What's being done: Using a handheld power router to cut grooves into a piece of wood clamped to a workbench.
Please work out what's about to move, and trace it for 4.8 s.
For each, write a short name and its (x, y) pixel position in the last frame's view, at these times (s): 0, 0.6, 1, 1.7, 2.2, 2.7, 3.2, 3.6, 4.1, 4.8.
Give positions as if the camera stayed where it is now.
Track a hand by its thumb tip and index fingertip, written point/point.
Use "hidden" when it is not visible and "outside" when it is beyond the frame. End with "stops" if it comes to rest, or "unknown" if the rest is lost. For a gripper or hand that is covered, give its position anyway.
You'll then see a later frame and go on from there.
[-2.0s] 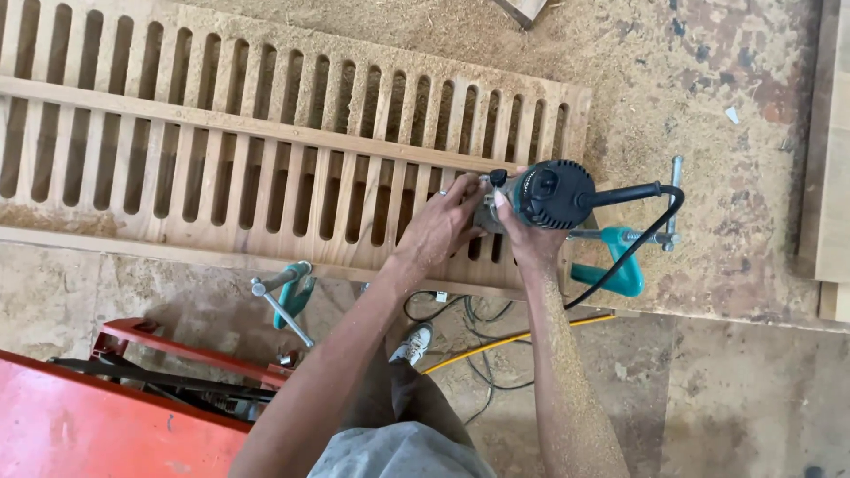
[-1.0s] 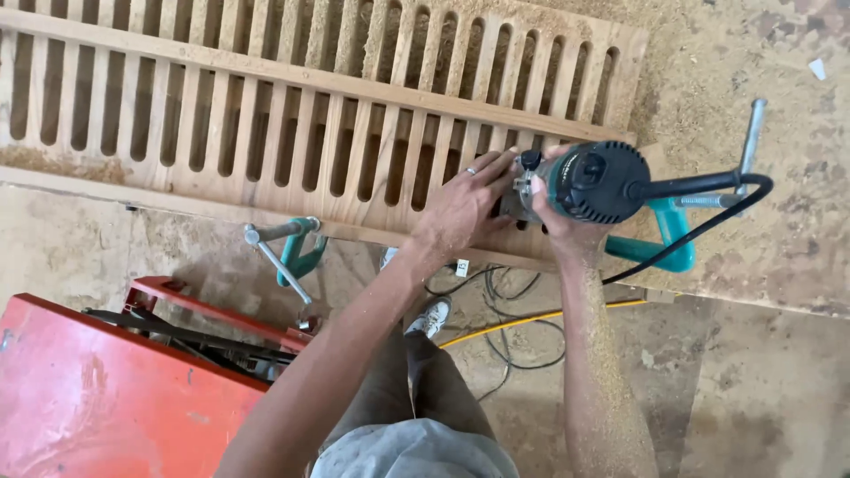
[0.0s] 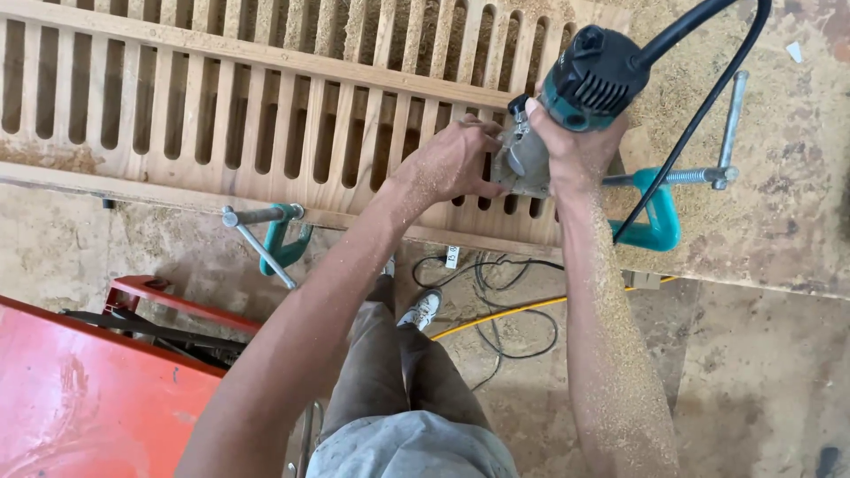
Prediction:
teal and black handheld trim router: (568, 109) (570, 90) (570, 74) (522, 56) (529, 57) (528, 66) (529, 72) (532, 83) (535, 110) (524, 167)
left hand: (504, 192)/(500, 157) (511, 188)/(501, 154) (517, 181)/(498, 142) (488, 148)/(469, 159) (491, 151)/(476, 146) (486, 160)/(468, 159) (485, 166)/(478, 134) (483, 175)/(479, 134) (477, 197)/(474, 139) (461, 214)/(473, 152)
right hand: (530, 101)/(548, 84) (534, 80)/(561, 58) (537, 69)/(567, 55) (492, 54)/(503, 48) (496, 51)/(513, 44) (502, 53)/(530, 45) (501, 58)/(531, 49) (504, 68)/(562, 53) (497, 105)/(517, 87) (478, 159)/(505, 138)

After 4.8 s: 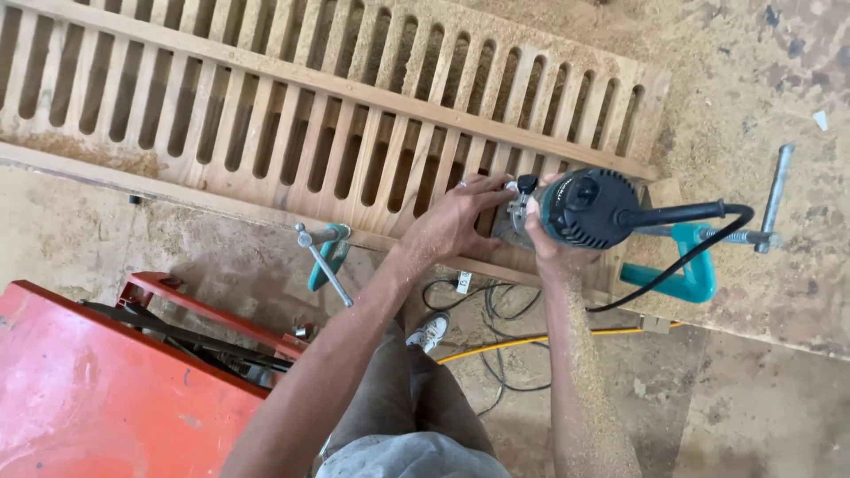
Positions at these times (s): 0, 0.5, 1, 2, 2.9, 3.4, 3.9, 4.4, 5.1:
teal and black handheld trim router: (567, 210) (569, 203) (576, 190) (586, 176) (569, 231) (564, 249) (562, 247) (559, 236) (578, 177)
left hand: (499, 248)/(516, 189) (503, 237)/(513, 191) (505, 228)/(514, 186) (517, 214)/(523, 176) (494, 289)/(509, 221) (483, 281)/(501, 237) (497, 283)/(498, 240) (491, 250)/(499, 220) (506, 209)/(515, 171)
right hand: (525, 198)/(555, 183) (526, 190)/(551, 176) (533, 172)/(552, 157) (527, 166)/(580, 139) (518, 232)/(556, 199) (512, 244)/(549, 216) (513, 238)/(550, 212) (514, 228)/(549, 204) (528, 172)/(566, 141)

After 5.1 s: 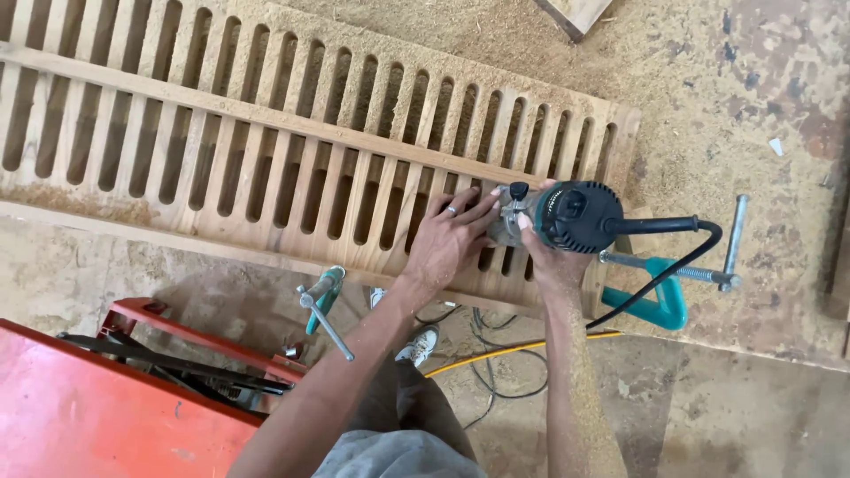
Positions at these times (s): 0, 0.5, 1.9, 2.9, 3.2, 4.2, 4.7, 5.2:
teal and black handheld trim router: (559, 218) (563, 229) (568, 182) (531, 160) (528, 159) (538, 185) (530, 226) (527, 235)
left hand: (493, 244)/(501, 210) (496, 256)/(503, 218) (521, 260)/(514, 215) (498, 238)/(488, 206) (495, 239)/(480, 219) (494, 260)/(487, 211) (477, 270)/(483, 213) (472, 268)/(481, 216)
right hand: (513, 215)/(547, 189) (510, 227)/(552, 202) (530, 170)/(558, 163) (509, 145)/(524, 135) (503, 145)/(543, 124) (497, 181)/(525, 166) (491, 214)/(515, 200) (483, 222)/(504, 209)

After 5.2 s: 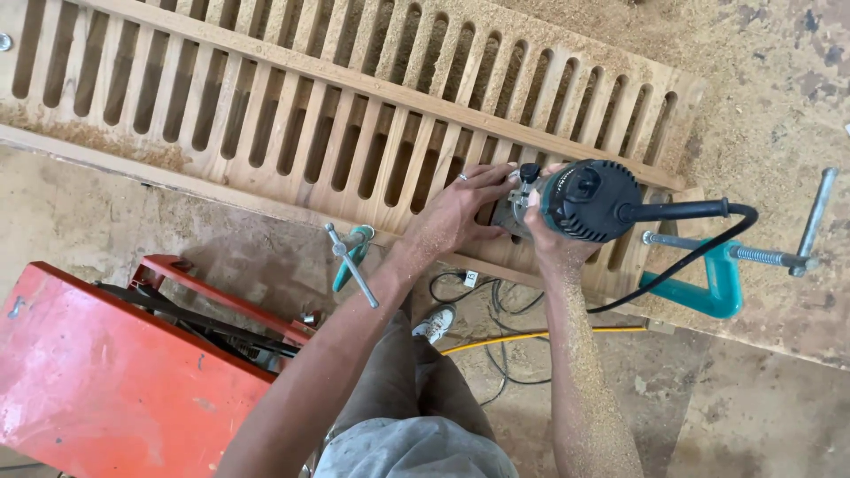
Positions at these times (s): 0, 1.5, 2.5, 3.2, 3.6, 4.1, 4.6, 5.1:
teal and black handheld trim router: (571, 202) (583, 177) (559, 245) (552, 252) (550, 255) (566, 213) (578, 190) (573, 178)
left hand: (506, 236)/(521, 181) (526, 228)/(526, 173) (487, 303)/(504, 239) (492, 279)/(494, 232) (484, 273)/(492, 234) (495, 236)/(507, 194) (500, 202)/(512, 170) (519, 207)/(525, 172)
right hand: (525, 185)/(550, 171) (536, 175)/(585, 148) (583, 260)/(566, 217) (521, 241)/(574, 214) (517, 240)/(568, 221) (542, 194)/(590, 178) (523, 171)/(592, 142) (626, 169)/(594, 153)

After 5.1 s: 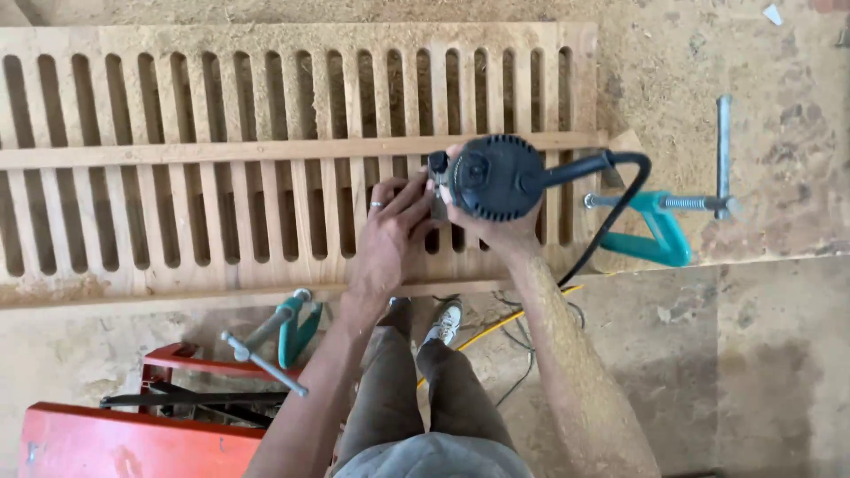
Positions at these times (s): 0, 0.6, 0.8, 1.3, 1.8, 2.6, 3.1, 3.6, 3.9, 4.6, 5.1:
teal and black handheld trim router: (483, 179) (487, 181) (485, 169) (484, 158) (485, 145) (424, 130) (426, 137) (436, 143) (441, 175) (448, 214) (451, 198)
left hand: (444, 224)/(437, 186) (443, 247)/(438, 193) (452, 247)/(438, 194) (452, 241)/(437, 190) (453, 237)/(438, 189) (409, 228)/(399, 226) (409, 233)/(403, 215) (420, 241)/(401, 192) (421, 255)/(401, 199) (412, 261)/(399, 208) (406, 243)/(395, 193)
right hand: (530, 154)/(491, 150) (476, 187)/(485, 153) (433, 186)/(472, 152) (441, 169)/(454, 147) (443, 146)/(461, 129) (395, 124)/(413, 108) (393, 131)/(414, 115) (399, 147)/(424, 119) (391, 190)/(415, 154) (396, 225)/(406, 202) (400, 205)/(404, 185)

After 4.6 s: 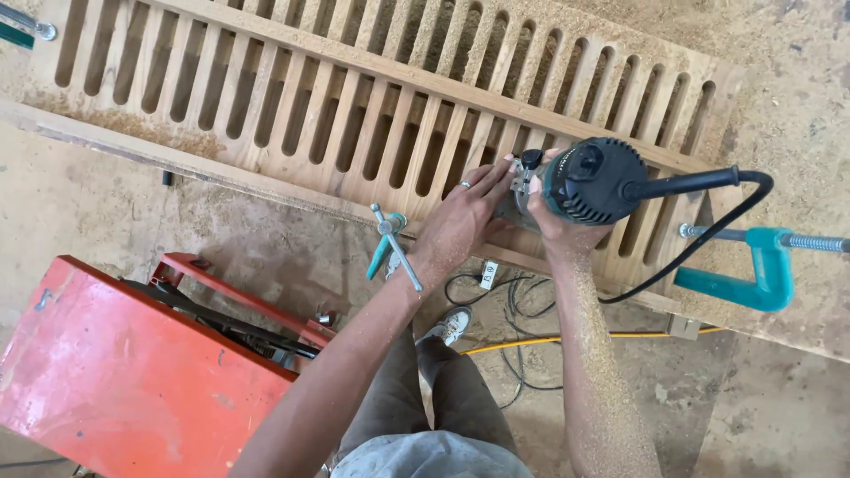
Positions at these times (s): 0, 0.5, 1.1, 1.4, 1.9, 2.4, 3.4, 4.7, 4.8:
teal and black handheld trim router: (574, 186) (582, 171) (589, 151) (588, 150) (593, 157) (580, 194) (566, 229) (583, 151) (592, 142)
left hand: (507, 225)/(519, 170) (506, 207)/(520, 155) (519, 191)/(524, 136) (522, 195)/(524, 137) (528, 199)/(529, 145) (521, 218)/(520, 182) (497, 267)/(507, 205) (510, 217)/(506, 172) (513, 197)/(514, 148)
right hand: (528, 177)/(552, 156) (539, 160)/(556, 139) (542, 137)/(567, 118) (542, 138)/(573, 116) (540, 158)/(592, 128) (516, 201)/(568, 166) (514, 217)/(561, 181) (623, 145)/(600, 122) (591, 159)/(594, 121)

